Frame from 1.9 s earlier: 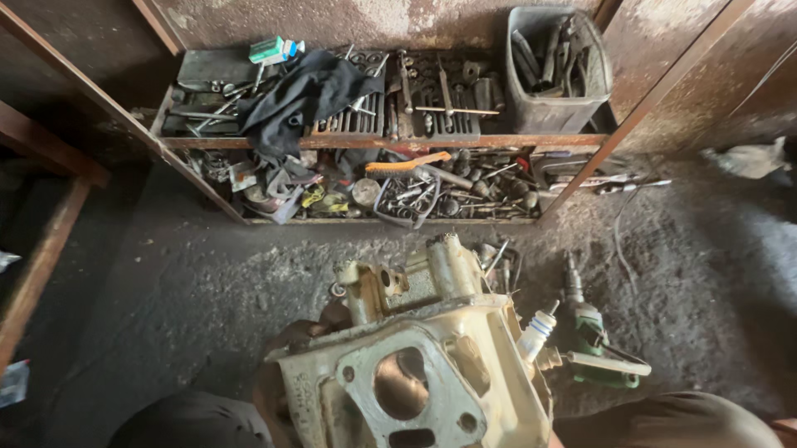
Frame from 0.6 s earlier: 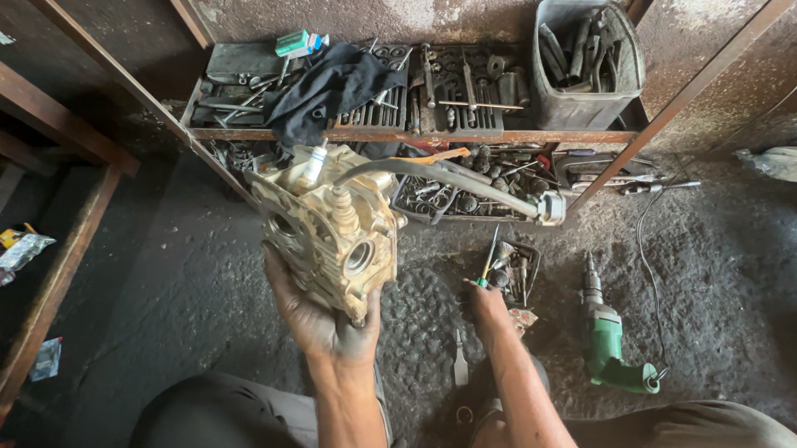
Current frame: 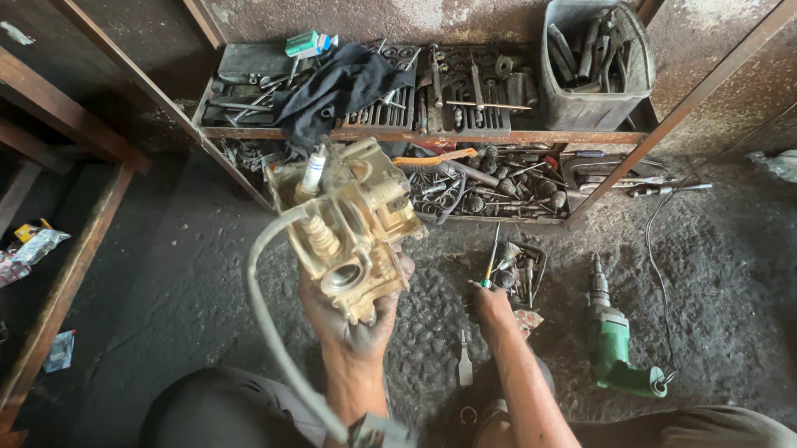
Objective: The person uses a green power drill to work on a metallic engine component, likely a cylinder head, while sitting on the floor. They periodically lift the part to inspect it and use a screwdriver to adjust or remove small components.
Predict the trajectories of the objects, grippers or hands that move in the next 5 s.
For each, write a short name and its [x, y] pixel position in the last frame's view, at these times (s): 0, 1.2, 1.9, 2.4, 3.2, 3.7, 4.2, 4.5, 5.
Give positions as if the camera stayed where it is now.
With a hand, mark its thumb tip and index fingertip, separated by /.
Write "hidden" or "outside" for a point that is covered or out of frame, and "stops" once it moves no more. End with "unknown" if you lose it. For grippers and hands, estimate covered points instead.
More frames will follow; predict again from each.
metal cylinder head with hose: [346, 230] [420, 333] [424, 332] stops
green power drill: [611, 342] [604, 325] [596, 334] [524, 410] [473, 384] [494, 376] [517, 361] [505, 367] [464, 382]
green-handled screwdriver: [491, 266] [531, 306] stops
small metal drill bit: [598, 261] [596, 259] [598, 263] [453, 320] [428, 324] [429, 326] [435, 329] [432, 328] [428, 321]
left hand: [310, 264]/[349, 218] [411, 304]/[416, 316] [418, 306]/[414, 311] [417, 305]/[396, 316] [421, 309]/[393, 320] stops
right hand: [470, 281]/[469, 290] [575, 328]/[569, 318] [609, 380]/[613, 344] outside/[566, 390] outside/[504, 372] [581, 436]/[509, 361] [600, 404]/[521, 354] [584, 408]/[513, 359] outside/[488, 372]

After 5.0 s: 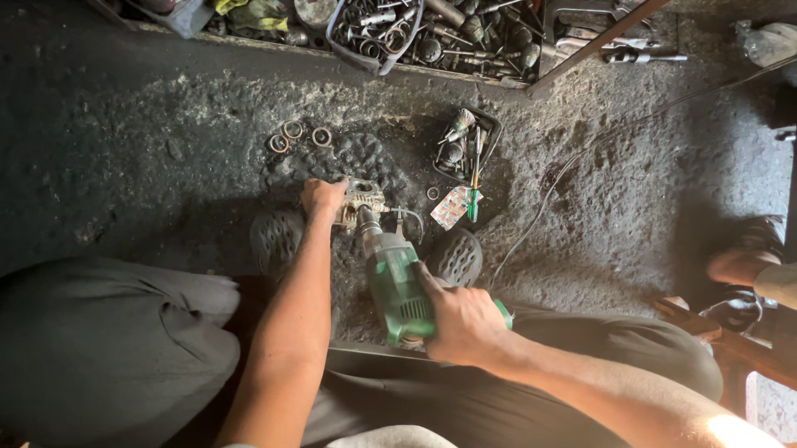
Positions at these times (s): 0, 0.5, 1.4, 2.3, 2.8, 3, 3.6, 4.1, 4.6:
metal cylinder head with hose: [359, 203] [360, 203] [347, 204] [340, 200] [330, 195] [327, 196] [355, 216] [383, 82] [424, 258]
green power drill: [401, 286] [456, 239] [390, 293] [418, 278] [453, 297] [493, 306] [496, 273] [493, 265] [584, 249]
small metal drill bit: [362, 209] [366, 210] [360, 206] [364, 206] [398, 215] hidden hidden hidden hidden
left hand: [349, 177]/[316, 184] [352, 177]/[321, 184] [341, 174]/[315, 178] [335, 175]/[306, 179] [327, 170]/[308, 179] [325, 171]/[305, 183] [348, 212]/[346, 214] [376, 154]/[320, 67] [351, 307]/[275, 183]
right hand: [427, 338]/[423, 256] [518, 280]/[475, 236] [423, 349]/[416, 272] [459, 326]/[435, 245] [504, 312]/[458, 276] [523, 329]/[496, 278] [533, 297]/[502, 256] [528, 290]/[523, 273] [498, 276]/[482, 253]

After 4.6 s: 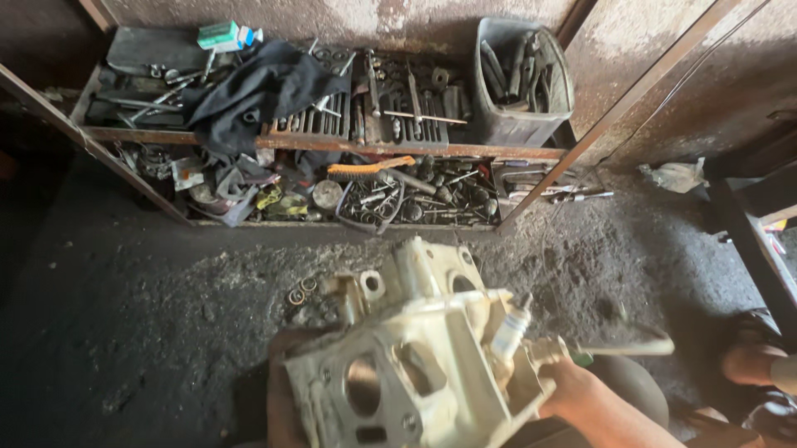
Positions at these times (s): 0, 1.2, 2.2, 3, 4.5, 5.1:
metal cylinder head with hose: [417, 361] [373, 268] [391, 256] [364, 341] [358, 338] [358, 338]
green power drill: [580, 360] [491, 380] [493, 387] [492, 387] [469, 398] [480, 413]
left hand: [367, 406]/[310, 317] [332, 302]/[354, 270] [381, 304]/[356, 259] [353, 336]/[337, 333] [431, 302]/[437, 320] [451, 308]/[446, 316]
right hand: [509, 400]/[489, 378] [523, 398]/[500, 369] [531, 400]/[498, 357] [535, 414]/[487, 358] outside/[487, 389] outside/[484, 401]

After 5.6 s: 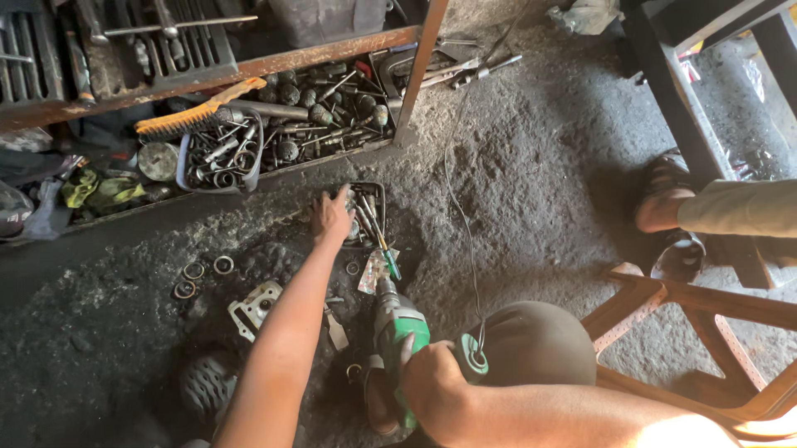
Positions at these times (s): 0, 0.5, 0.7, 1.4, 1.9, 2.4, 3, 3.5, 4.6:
green power drill: [403, 346] [395, 339] [399, 339] [407, 349] [408, 344] [365, 308] [356, 310] [345, 306] [338, 304]
wire brush drill attachment: [346, 197] [348, 251] [353, 271] [367, 282] [365, 266] [211, 263] [153, 278] [74, 317] [50, 352]
left hand: [352, 210]/[344, 183] [367, 262]/[350, 235] [373, 275]/[361, 261] [380, 255]/[390, 262] [378, 250]/[389, 254] [298, 228]/[300, 232] [282, 234]/[278, 244] [157, 271]/[213, 232] [248, 261]/[238, 264]
right hand: [434, 407]/[407, 354] [427, 396]/[400, 353] [429, 389]/[401, 347] [455, 379]/[413, 332] [447, 370]/[413, 321] [424, 314]/[379, 282] [430, 338]/[380, 277] [424, 320]/[371, 277] [412, 306]/[366, 287]

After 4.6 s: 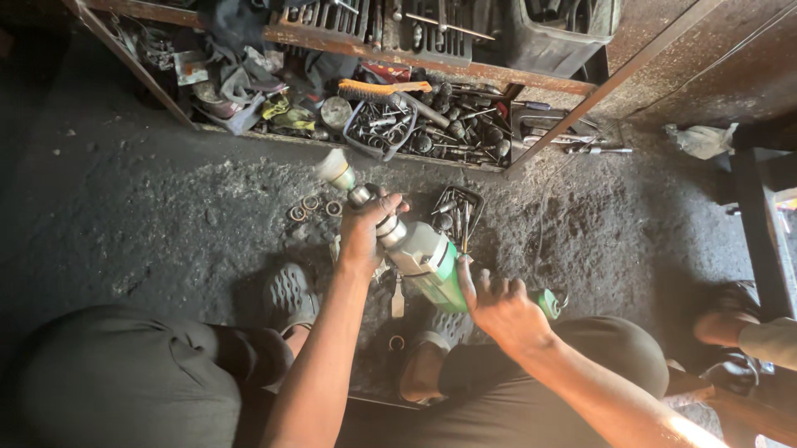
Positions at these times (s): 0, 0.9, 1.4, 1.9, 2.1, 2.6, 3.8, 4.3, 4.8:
metal cylinder head with hose: [336, 251] [359, 255] [372, 266] [386, 259] [390, 260] [386, 289] [372, 290] stops
green power drill: [432, 265] [506, 280] [493, 284] [494, 289] [496, 292] [492, 290] [446, 352] [446, 303] [458, 331]
wire brush drill attachment: [336, 169] hidden hidden hidden hidden hidden [378, 297] [367, 266] [375, 297]
left hand: [394, 198]/[382, 198] [368, 278]/[331, 256] [354, 249]/[381, 239] [396, 279]/[362, 237] [392, 289]/[372, 233] [380, 320]/[370, 264] [416, 314]/[420, 315] [406, 289]/[415, 286] [415, 310]/[423, 305]
right hand: [489, 294]/[465, 259] [500, 307]/[502, 300] [495, 316]/[491, 317] [494, 321]/[496, 322] [498, 324]/[495, 322] [496, 323]/[498, 323] [493, 353]/[460, 335] [475, 284]/[459, 285] [478, 318]/[463, 310]

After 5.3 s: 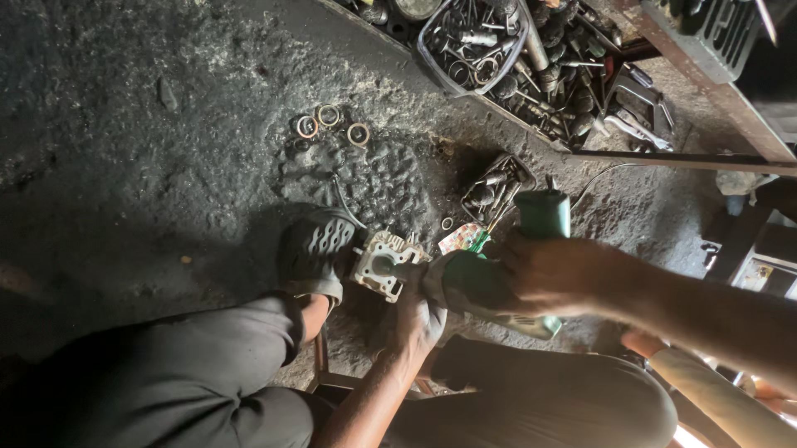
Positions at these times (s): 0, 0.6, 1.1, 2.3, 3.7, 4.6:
green power drill: [483, 284] [469, 281] [460, 315] [394, 393] [394, 409] [403, 401]
wire brush drill attachment: [385, 266] [384, 265] [384, 264] [377, 274] [367, 285] [381, 272]
left hand: [420, 266]/[435, 258] [414, 264]/[421, 263] [421, 270]/[436, 267] [394, 319]/[381, 321] [391, 331]/[380, 337] [400, 318]/[387, 327]
right hand: [544, 271]/[481, 280] [504, 268]/[454, 272] [493, 337]/[459, 320] outside/[413, 397] outside/[421, 429] outside/[428, 407]

